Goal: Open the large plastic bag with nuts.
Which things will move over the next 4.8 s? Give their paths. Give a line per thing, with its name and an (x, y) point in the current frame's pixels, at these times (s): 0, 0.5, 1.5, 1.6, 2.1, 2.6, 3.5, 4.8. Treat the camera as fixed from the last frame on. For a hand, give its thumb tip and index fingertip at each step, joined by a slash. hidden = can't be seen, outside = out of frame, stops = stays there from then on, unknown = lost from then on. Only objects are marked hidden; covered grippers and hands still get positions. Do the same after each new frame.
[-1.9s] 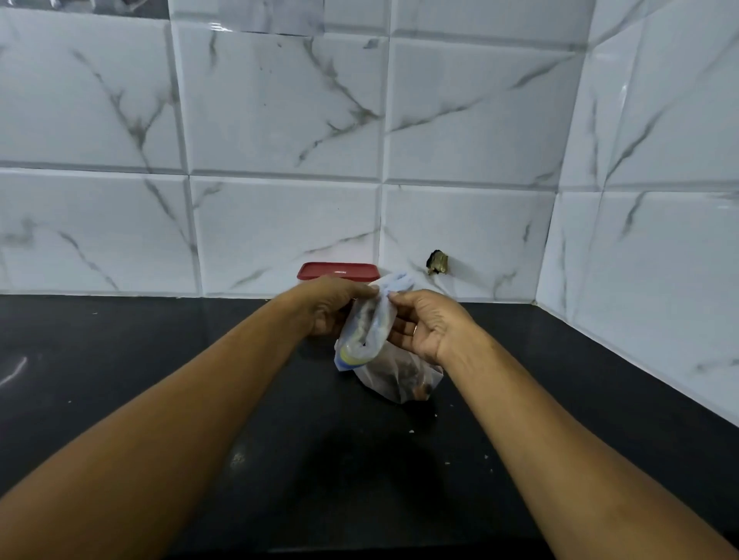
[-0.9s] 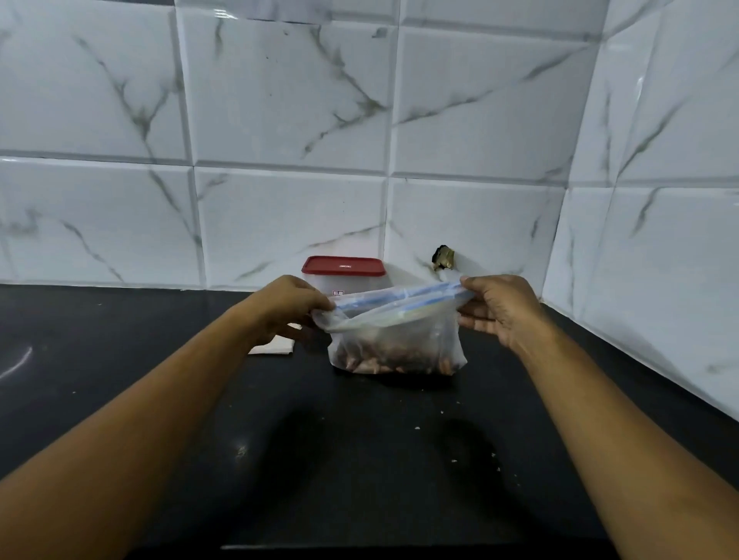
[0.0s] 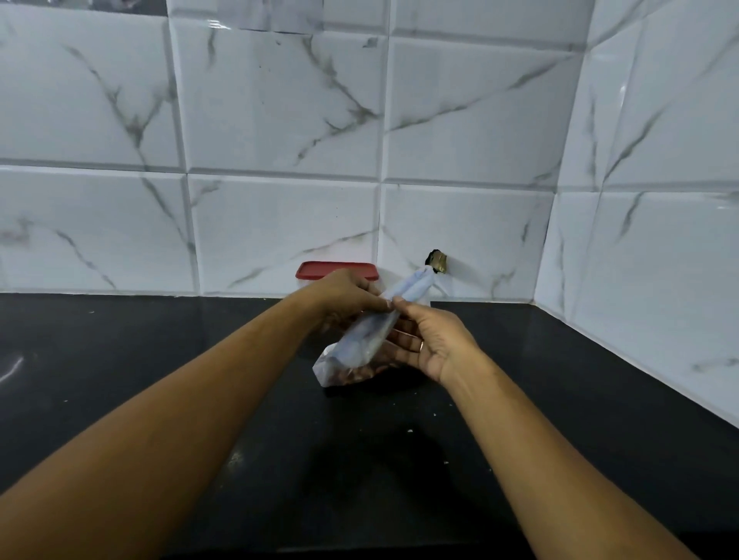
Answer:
large zip bag of mixed nuts: (369, 335) (377, 312) (381, 370) (382, 370) (388, 346) (377, 344) (368, 358) (386, 358)
left hand: (390, 305)/(378, 313) (324, 286)/(330, 286) (396, 309)/(379, 322) (399, 324)/(387, 334) (364, 309)/(366, 317) (312, 321)/(322, 315) (375, 321)/(370, 317) (327, 343)/(339, 343)
right hand: (388, 302)/(385, 307) (442, 301)/(436, 298) (400, 371)/(390, 341) (397, 376)/(387, 343) (412, 320)/(411, 332) (446, 348)/(434, 340) (391, 350)/(391, 331) (442, 354)/(425, 351)

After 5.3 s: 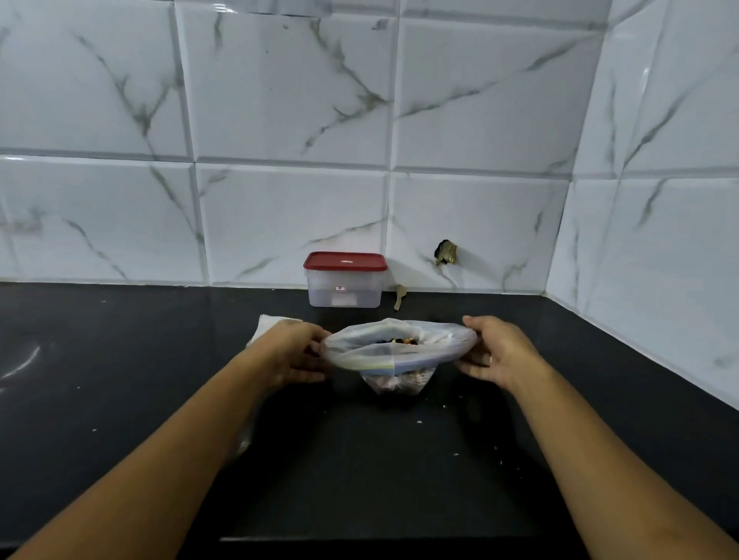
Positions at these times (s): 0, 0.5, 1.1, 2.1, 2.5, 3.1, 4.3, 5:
large zip bag of mixed nuts: (398, 353) (386, 359) (394, 340) (390, 345) (393, 338) (393, 343) (397, 351) (392, 351)
left hand: (329, 340)/(333, 343) (396, 324)/(393, 327) (354, 337)/(356, 340) (351, 334)/(351, 338) (330, 336)/(337, 340) (339, 326)/(340, 336) (349, 329)/(344, 337) (329, 330)/(336, 333)
right hand: (459, 324)/(455, 328) (383, 375)/(385, 352) (432, 351)/(433, 349) (425, 342)/(427, 347) (454, 341)/(453, 339) (445, 329)/(448, 338) (448, 333)/(445, 342) (468, 354)/(454, 343)

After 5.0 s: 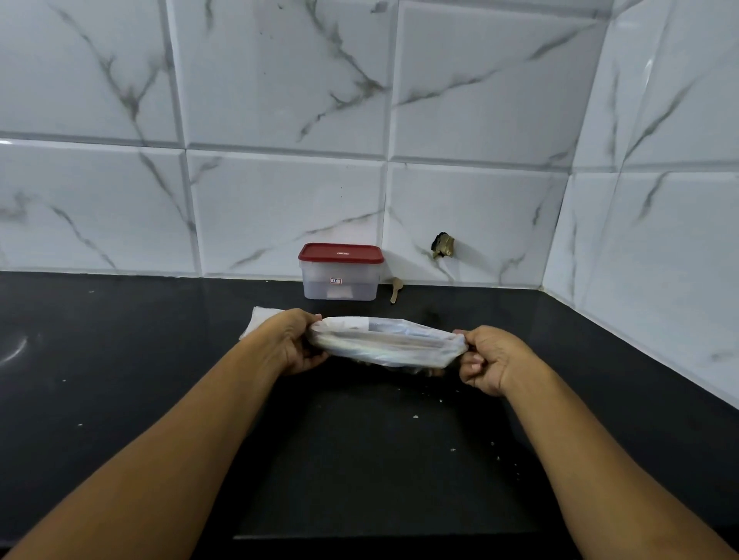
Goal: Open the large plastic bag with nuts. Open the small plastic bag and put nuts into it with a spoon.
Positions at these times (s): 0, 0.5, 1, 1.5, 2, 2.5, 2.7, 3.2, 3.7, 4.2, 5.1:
large zip bag of mixed nuts: (388, 344) (386, 347) (383, 353) (416, 329) (438, 329) (446, 329) (445, 334) (446, 334) (445, 333) (434, 334) (434, 334)
stack of small plastic bags: (260, 321) (260, 321) (260, 321) (260, 321) (260, 321) (260, 321) (260, 321) (260, 321) (260, 321) (268, 326) (282, 335)
left hand: (324, 323)/(331, 326) (332, 308)/(298, 311) (372, 323)/(317, 294) (376, 316)/(370, 294) (416, 326)/(403, 318) (436, 336)/(416, 328) (431, 350)/(417, 321) (418, 334)/(411, 307) (420, 324)/(411, 296) (311, 296)/(314, 281) (265, 320)/(254, 303)
right hand: (464, 348)/(450, 337) (442, 318)/(443, 335) (385, 336)/(393, 335) (438, 308)/(450, 299) (454, 329)/(451, 321) (459, 331)/(462, 328) (470, 351)/(463, 334) (470, 324)/(454, 311) (465, 316)/(456, 315) (401, 289)/(398, 288) (302, 327)/(303, 320)

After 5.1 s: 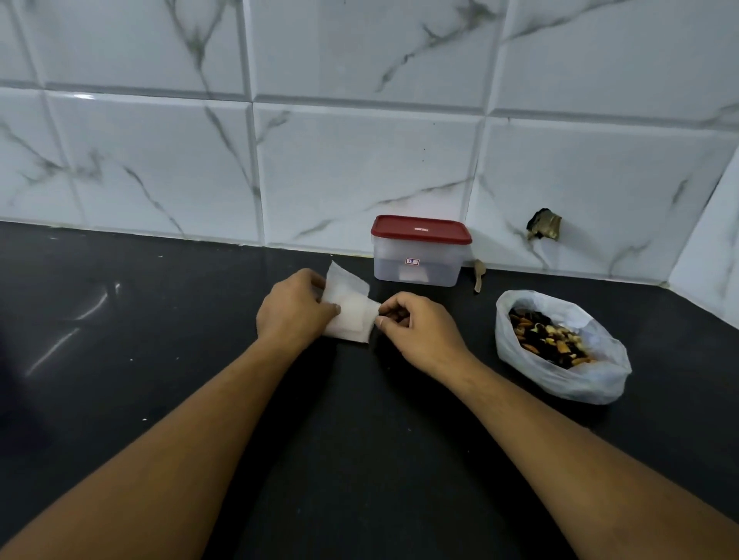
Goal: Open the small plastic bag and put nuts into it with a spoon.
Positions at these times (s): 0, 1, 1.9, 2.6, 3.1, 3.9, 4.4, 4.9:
small clear plastic bag: (346, 293) (359, 315) (417, 309) (437, 305) (472, 304) (483, 321) (474, 294) (485, 311)
stack of small plastic bags: (351, 322) (362, 342) (374, 360) (380, 410) (401, 410) stops
left hand: (335, 305)/(323, 284) (341, 320)/(335, 314) (376, 340)/(346, 313) (385, 396)/(384, 352) (459, 315)/(446, 287) (500, 297)/(482, 309) (483, 305)/(481, 309) (479, 310)/(488, 320)
right hand: (378, 318)/(378, 310) (388, 336)/(373, 334) (448, 310)/(444, 307) (470, 304)/(464, 300) (511, 290)/(504, 292) (495, 312)/(498, 318) (493, 317)/(492, 316) (513, 306)/(506, 316)

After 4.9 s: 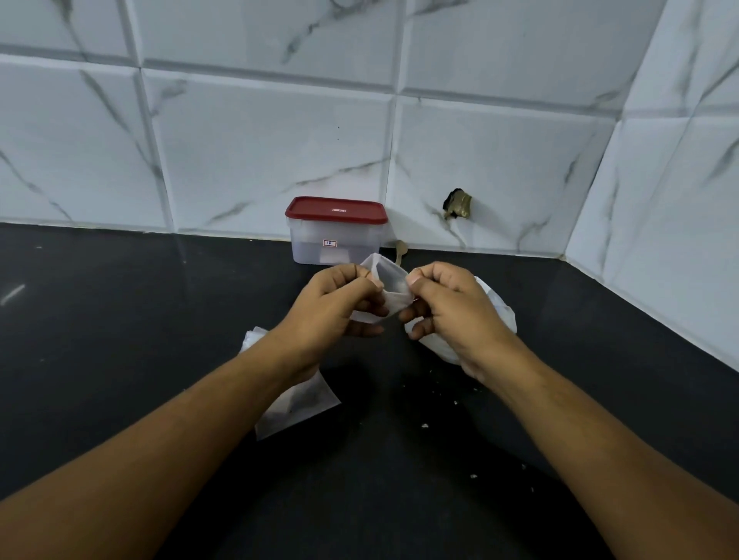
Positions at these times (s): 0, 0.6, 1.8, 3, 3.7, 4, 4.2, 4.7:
small clear plastic bag: (383, 286) (398, 305) (382, 304) (361, 308) (369, 265) (357, 265) stops
small wooden spoon: (401, 252) (401, 252) (401, 252) (401, 252) (401, 252) (401, 252) (398, 258) (397, 269)
left hand: (377, 285)/(384, 295) (389, 307)/(385, 320) (387, 323)/(377, 277) (398, 338)/(388, 302) (401, 263)/(387, 255) (385, 261)/(367, 253) (387, 265)/(378, 258) (387, 266)/(376, 258)
right hand: (411, 280)/(404, 290) (420, 295)/(408, 283) (410, 293)/(412, 274) (391, 270)/(372, 325) (431, 243)/(421, 239) (423, 250)/(401, 250) (416, 257)/(394, 253) (402, 269)/(395, 268)

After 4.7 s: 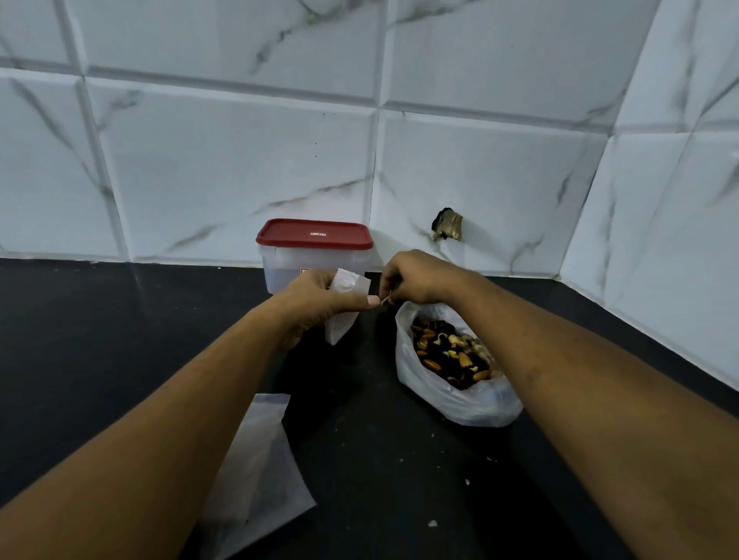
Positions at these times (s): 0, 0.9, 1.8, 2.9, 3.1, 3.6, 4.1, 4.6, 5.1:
small clear plastic bag: (345, 304) (392, 311) (398, 325) (400, 328) (403, 331) (407, 335) (405, 331) (400, 328) (393, 324)
small wooden spoon: (386, 299) (499, 302) (502, 328) (515, 308) (517, 297) (486, 307) (470, 313) (507, 289) (501, 330)
left hand: (375, 299)/(362, 290) (432, 322)/(413, 295) (429, 335)/(408, 300) (443, 337)/(411, 316) (443, 342)/(414, 323) (452, 350)/(420, 324) (449, 351)/(426, 318) (446, 339)/(419, 307) (425, 338)/(409, 310)
right hand: (391, 298)/(384, 298) (498, 264)/(509, 267) (489, 306)/(486, 314) (520, 285)/(508, 300) (523, 268)/(515, 285) (481, 281)/(470, 297) (460, 309)/(444, 304) (518, 260)/(501, 276) (499, 305)/(491, 315)

